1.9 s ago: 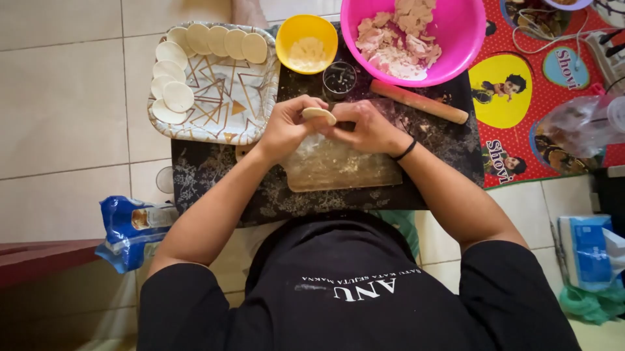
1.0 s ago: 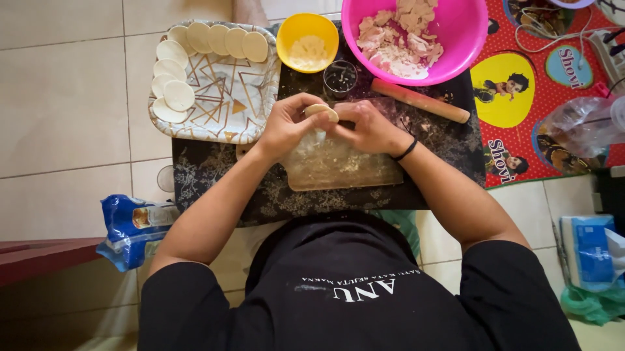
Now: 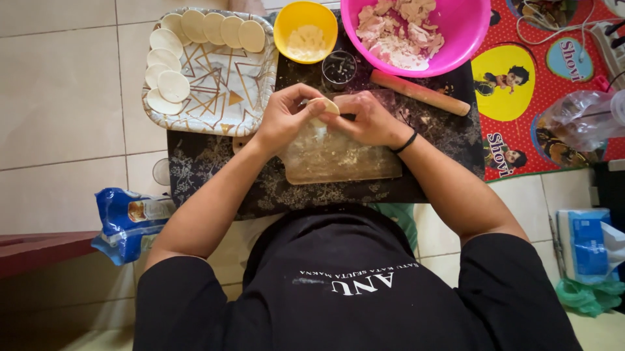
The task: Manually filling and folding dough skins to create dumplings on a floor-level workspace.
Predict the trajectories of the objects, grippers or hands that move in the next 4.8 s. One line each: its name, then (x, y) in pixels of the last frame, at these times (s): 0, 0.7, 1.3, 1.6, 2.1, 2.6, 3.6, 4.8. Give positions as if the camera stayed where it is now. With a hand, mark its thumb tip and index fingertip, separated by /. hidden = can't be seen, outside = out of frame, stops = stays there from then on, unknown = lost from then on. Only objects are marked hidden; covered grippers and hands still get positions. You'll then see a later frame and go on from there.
round dough skin: (326, 106) (326, 112) (325, 111) (325, 110) (323, 111) (324, 110) (321, 106) (313, 100)

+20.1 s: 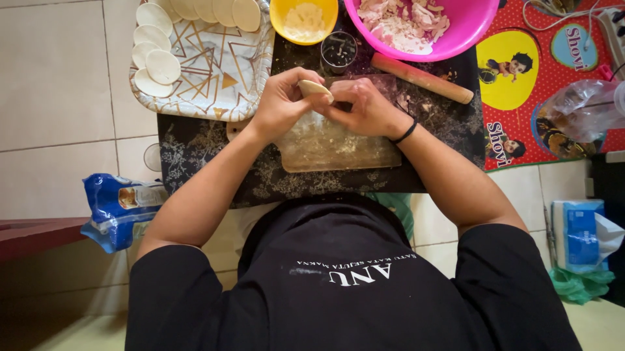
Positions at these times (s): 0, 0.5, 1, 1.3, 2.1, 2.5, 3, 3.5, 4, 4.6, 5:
left hand: (332, 97)/(323, 85) (327, 94)/(321, 85) (326, 91)/(323, 83) (326, 90)/(322, 87) (327, 93)/(322, 88) (327, 93)/(322, 90) (331, 98)/(325, 93) (332, 104)/(327, 97) (327, 96)/(323, 91) (334, 107)/(325, 105) (331, 103)/(325, 97)

